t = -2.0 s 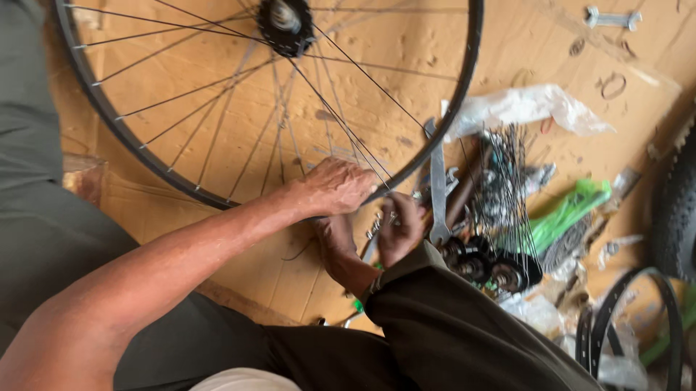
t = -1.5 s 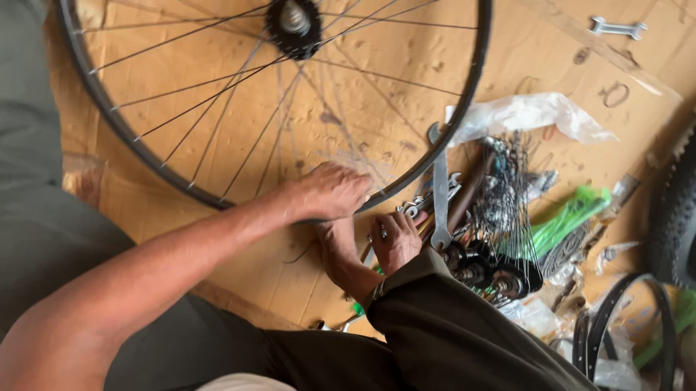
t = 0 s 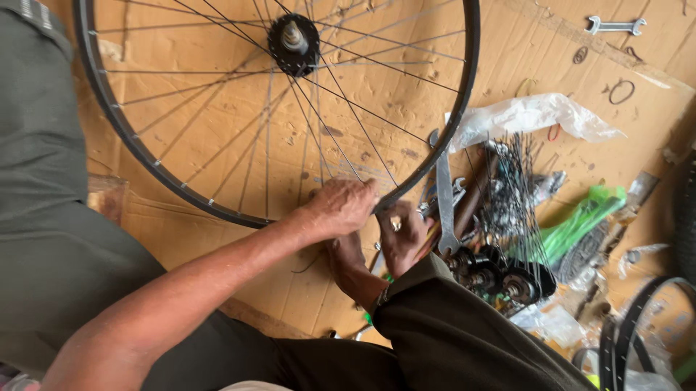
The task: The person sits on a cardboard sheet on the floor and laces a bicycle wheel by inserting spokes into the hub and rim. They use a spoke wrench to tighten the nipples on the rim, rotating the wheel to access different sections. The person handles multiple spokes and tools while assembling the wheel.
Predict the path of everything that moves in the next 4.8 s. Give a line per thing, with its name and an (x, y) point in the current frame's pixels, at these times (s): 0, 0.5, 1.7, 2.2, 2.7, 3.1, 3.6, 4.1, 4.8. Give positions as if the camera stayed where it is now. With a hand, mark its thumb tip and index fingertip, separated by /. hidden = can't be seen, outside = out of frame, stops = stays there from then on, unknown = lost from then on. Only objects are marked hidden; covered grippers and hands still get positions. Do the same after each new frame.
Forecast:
left hand: (377, 201)/(366, 197) (380, 200)/(367, 197) (377, 197)/(367, 193) (341, 89)/(361, 40) (361, 148)/(354, 130) (362, 208)/(353, 202) (373, 197)/(372, 194) (375, 196)/(374, 194) (382, 196)/(374, 192)
right hand: (376, 214)/(386, 217) (378, 216)/(387, 218) (398, 225)/(402, 221) (383, 233)/(386, 225) (367, 231)/(368, 227) (373, 221)/(375, 218) (377, 216)/(388, 215) (383, 210)/(394, 210) (382, 212)/(389, 210)

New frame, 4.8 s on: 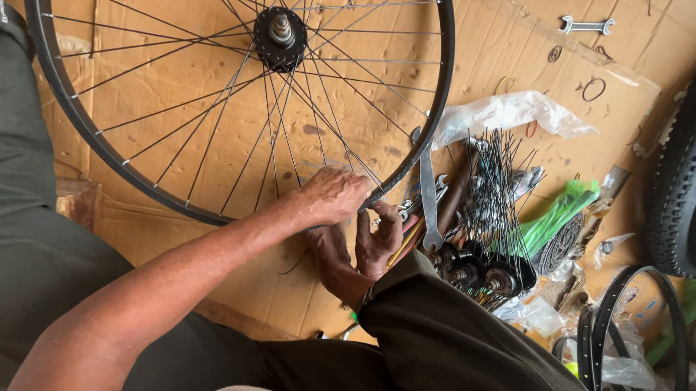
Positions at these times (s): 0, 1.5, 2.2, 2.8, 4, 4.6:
laced bicycle wheel: (261, 41) (260, 43) (264, 43) (263, 41) (277, 44) (266, 45)
left hand: (363, 194)/(355, 191) (367, 190)/(359, 187) (361, 190)/(363, 172) (359, 190)/(358, 180) (369, 193)/(360, 190) (370, 194)/(360, 188)

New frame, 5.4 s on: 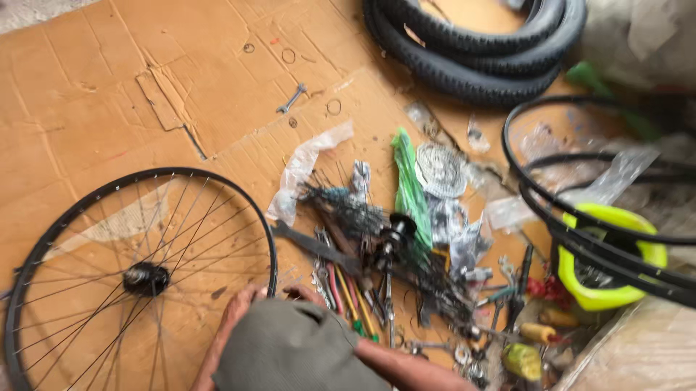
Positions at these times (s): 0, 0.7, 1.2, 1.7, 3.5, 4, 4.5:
laced bicycle wheel: (144, 282) (150, 286) (150, 284) (154, 254) (369, 74) stops
bare black bicycle rim: hidden hidden hidden hidden (410, 21) outside outside
left hand: (262, 284)/(260, 286) (251, 291)/(247, 288) (252, 285)/(249, 279) (233, 261)/(221, 246) (177, 333)/(176, 325) outside outside
right hand: (285, 310)/(281, 290) (311, 318)/(312, 303) (273, 267)/(271, 265) (242, 209)/(240, 212) (428, 83)/(432, 71) (106, 343)/(101, 321) (71, 370)/(73, 360)

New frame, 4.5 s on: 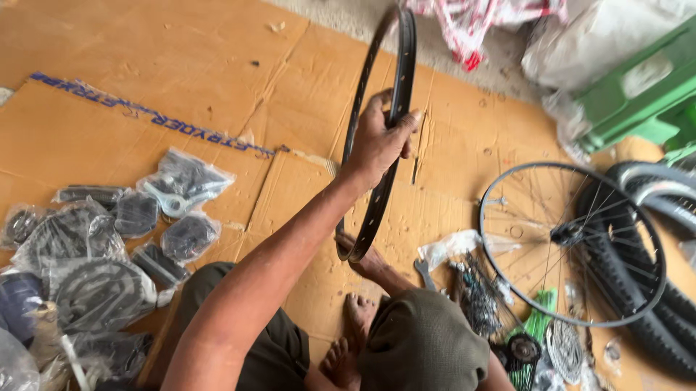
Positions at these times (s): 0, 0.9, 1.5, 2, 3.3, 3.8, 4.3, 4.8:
bare black bicycle rim: (376, 133) (352, 135) (321, 215) (337, 213) stops
black hub with loose spokes: hidden hidden (529, 353) (564, 333) (371, 124) (344, 200) stops
left hand: (418, 114)/(407, 99) (310, 143)/(308, 144) (278, 247)/(277, 255) (317, 240)/(309, 217) unknown
right hand: (364, 228)/(361, 224) (437, 321)/(437, 300) (524, 368)/(557, 357) (559, 356)/(590, 328) (379, 134)/(385, 112) (364, 204)/(360, 194) (368, 198)/(361, 194) (358, 212)/(354, 213)

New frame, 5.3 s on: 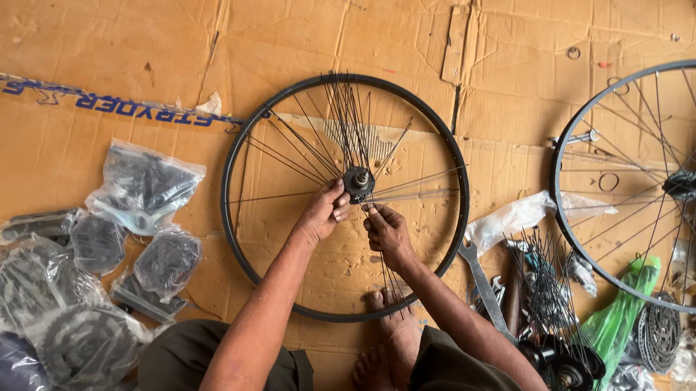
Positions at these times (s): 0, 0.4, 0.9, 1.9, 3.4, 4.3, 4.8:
bare black bicycle rim: (345, 197) (345, 197) (345, 197) (350, 184) (343, 176) (326, 181) (326, 175)
black hub with loose spokes: (357, 184) (354, 182) (347, 181) (342, 183) (344, 178) stops
left hand: (341, 181)/(344, 186) (323, 219)/(326, 225) (315, 238)/(339, 246) (361, 256)/(364, 256) (399, 278)/(389, 276) (408, 273)/(401, 269) (421, 270)/(411, 268)
right hand: (371, 209)/(366, 212) (368, 206)/(364, 209) (359, 205)/(355, 208) (461, 237)/(455, 239) (465, 247)/(459, 247) (429, 323)/(432, 318) (422, 299)/(423, 295)

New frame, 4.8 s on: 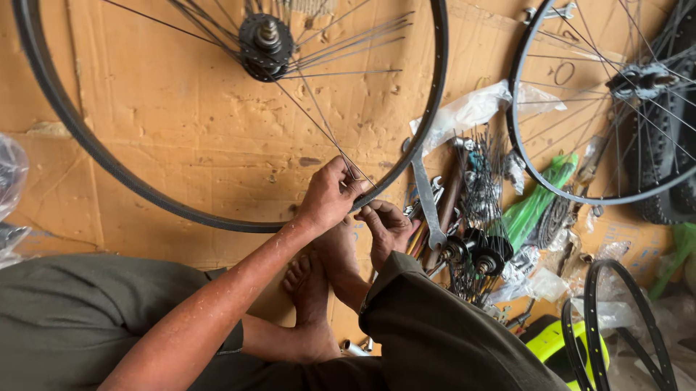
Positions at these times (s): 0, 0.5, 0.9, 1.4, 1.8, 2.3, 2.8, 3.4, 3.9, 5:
bare black bicycle rim: (231, 38) (242, 28) (247, 23) (227, 44) (222, 37) (230, 42) (232, 38) (234, 37) (234, 27) (242, 32)
black hub with loose spokes: (265, 48) (267, 47) (272, 49) (271, 51) (279, 56) (279, 56) (269, 52) (277, 50) (280, 53) (282, 53)
left hand: (367, 180)/(355, 178) (368, 179)/(359, 177) (371, 183)/(354, 181) (335, 215)/(337, 198) (358, 194)/(334, 181) (376, 171)/(358, 144) (359, 164)/(349, 162) (360, 162)/(350, 157) (367, 164)/(360, 169) (372, 206)/(358, 185)
right hand: (365, 210)/(365, 206) (374, 198)/(372, 195) (379, 201)/(373, 195) (399, 229)/(402, 221) (386, 231)/(389, 226) (381, 197)/(382, 193) (366, 198)/(381, 191) (369, 194)/(380, 183) (392, 182)/(385, 178) (405, 162)/(384, 156)

